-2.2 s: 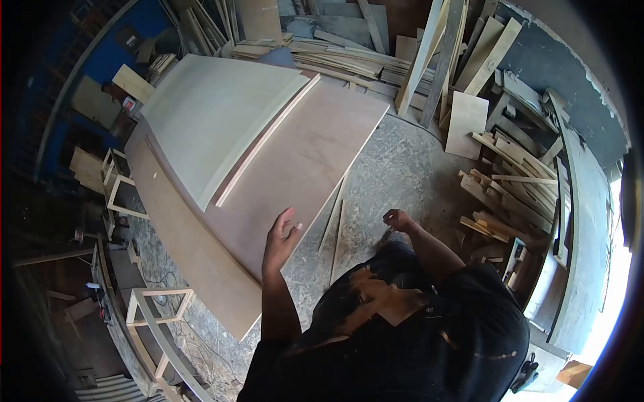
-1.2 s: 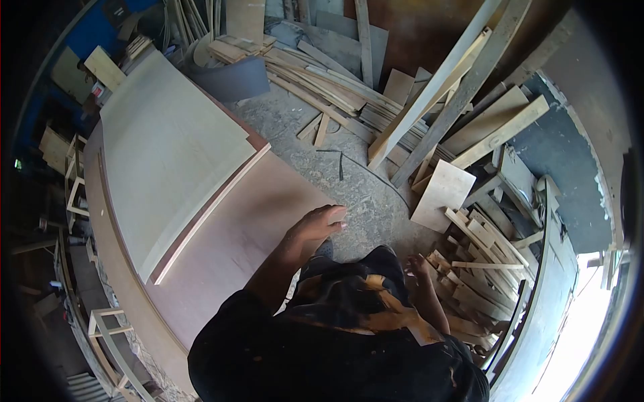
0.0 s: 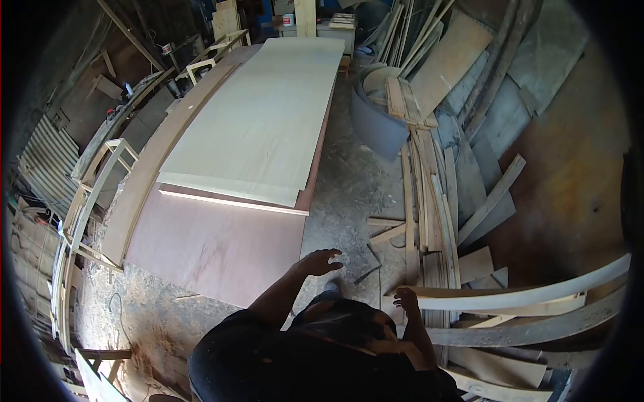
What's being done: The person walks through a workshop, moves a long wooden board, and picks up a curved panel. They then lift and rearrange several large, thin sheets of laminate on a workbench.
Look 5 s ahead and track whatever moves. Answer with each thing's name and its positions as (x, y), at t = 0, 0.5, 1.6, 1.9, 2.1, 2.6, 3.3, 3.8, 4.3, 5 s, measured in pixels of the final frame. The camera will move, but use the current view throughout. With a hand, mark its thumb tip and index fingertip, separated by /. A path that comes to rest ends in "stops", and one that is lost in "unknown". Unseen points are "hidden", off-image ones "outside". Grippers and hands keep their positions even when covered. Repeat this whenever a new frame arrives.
left hand: (342, 266)/(340, 253) (326, 284)/(329, 281) unknown
right hand: (399, 292)/(397, 291) (386, 267)/(385, 269) (409, 231)/(409, 233) (400, 217)/(399, 220) (400, 215)/(400, 218) (403, 212)/(402, 214) (405, 210)/(405, 212) (405, 210)/(404, 213) (392, 211)/(391, 214) (294, 267)/(291, 267)

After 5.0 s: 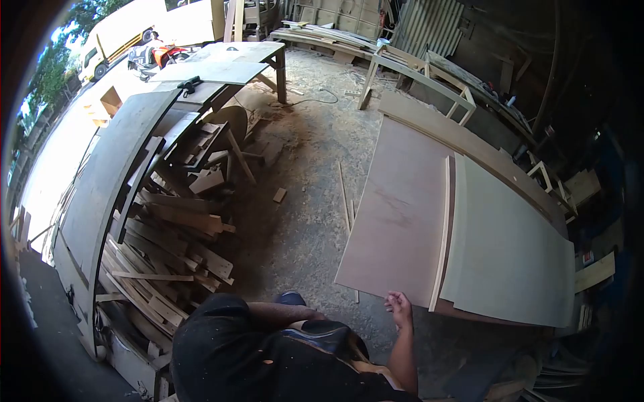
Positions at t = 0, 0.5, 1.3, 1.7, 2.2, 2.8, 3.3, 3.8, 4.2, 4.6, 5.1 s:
right hand: (391, 298)/(390, 294) (369, 253)/(386, 244) (353, 149)/(358, 148) (318, 119)/(318, 120) (350, 117)/(350, 121) (359, 60)/(359, 62) (340, 41)/(339, 44) (346, 48)/(347, 50) (343, 45)/(343, 47) (311, 21)/(311, 23) (306, 28)/(306, 29)

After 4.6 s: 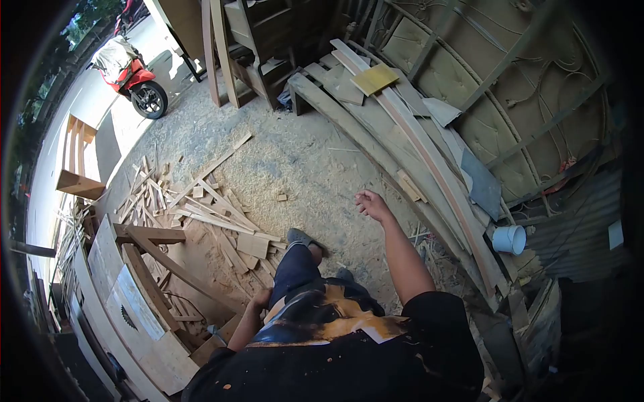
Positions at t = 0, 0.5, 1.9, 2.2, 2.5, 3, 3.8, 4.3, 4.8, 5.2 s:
long reddish-brown plywood board: (208, 42) (208, 42) (208, 42) (208, 42) (208, 42) (208, 42) outside outside outside outside
left hand: (275, 300)/(276, 295) (235, 168)/(236, 179) (170, 132)/(173, 135) (157, 105)/(160, 110) (158, 92)/(161, 97) (165, 65)/(165, 69) outside outside outside outside
right hand: (358, 200)/(356, 199) (343, 184)/(342, 187) (220, 78)/(222, 80) (214, 66)/(214, 68) (197, 60)/(197, 62) (190, 36)/(190, 39) (184, 69)/(186, 72) (196, 78)/(199, 80) (209, 61)/(212, 64) (204, 64)/(207, 67)

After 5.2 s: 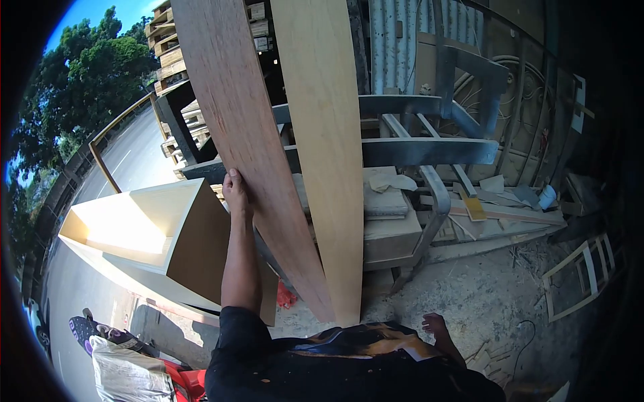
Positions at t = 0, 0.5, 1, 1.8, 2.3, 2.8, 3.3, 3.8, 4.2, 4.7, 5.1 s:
long reddish-brown plywood board: (243, 136) (252, 156) (322, 326) stops
left hand: (234, 171)/(244, 174) (240, 174)/(239, 173) (241, 187)/(232, 181) (281, 208)/(269, 190) (323, 235)/(310, 221) (347, 356)/(346, 354) (294, 349)/(279, 342) (259, 323)/(244, 316) (259, 323)/(247, 316) (258, 324)/(245, 317) (290, 357)/(281, 348)
right hand: (425, 316)/(425, 316) (413, 319)/(413, 318) (412, 317)/(411, 317) (415, 338)/(414, 337) (432, 362)/(430, 361) (443, 340)/(441, 340) (439, 341)/(436, 340) (415, 383)/(412, 382) outside (415, 395)/(413, 394) outside

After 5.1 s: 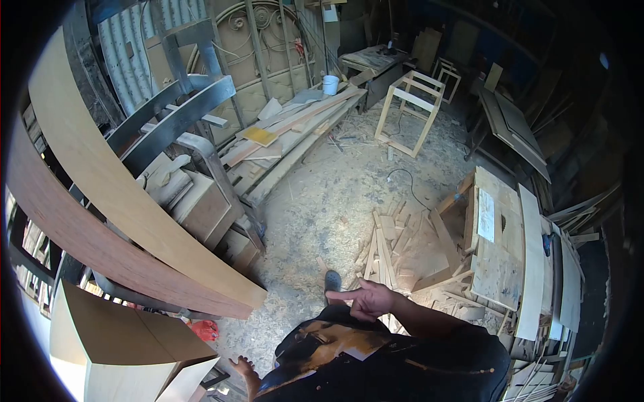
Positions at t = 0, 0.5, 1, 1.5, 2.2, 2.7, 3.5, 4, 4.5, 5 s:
left hand: (240, 356)/(229, 357) (240, 332)/(229, 330) (170, 355)/(161, 365) (173, 359)/(167, 361) (242, 329)/(229, 326) (162, 242)/(142, 237) (257, 285)/(257, 284) (305, 188)/(305, 192) (314, 180)/(314, 182) (361, 118)/(361, 121)
right hand: (352, 275)/(324, 292) (242, 259)/(229, 261) (341, 290)/(343, 293) (363, 289)/(364, 291) (324, 289)/(325, 289) (346, 288)/(346, 288) (357, 280)/(360, 280) (373, 184)/(373, 187) (385, 205)/(385, 206) (389, 153)/(388, 156)

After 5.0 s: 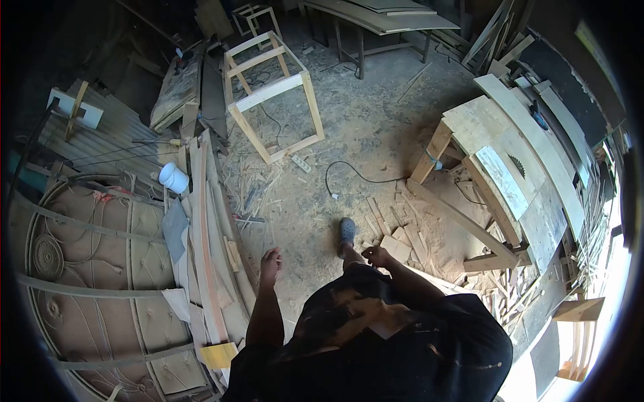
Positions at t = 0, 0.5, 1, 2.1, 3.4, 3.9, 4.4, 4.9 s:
left hand: (278, 252)/(280, 251) (304, 175)/(305, 177) (314, 116)/(314, 119) (384, 52)/(384, 55) (470, 3)/(471, 4) (455, 20)/(454, 21) (468, 16)/(469, 16) (474, 8)/(475, 8)
right hand: (366, 254)/(365, 255) (395, 165)/(393, 168) (388, 136)/(387, 138) (422, 47)/(421, 50) (460, 5)/(453, 6) (468, 8)/(467, 8) (478, 12)/(479, 13) (471, 15)/(470, 14)

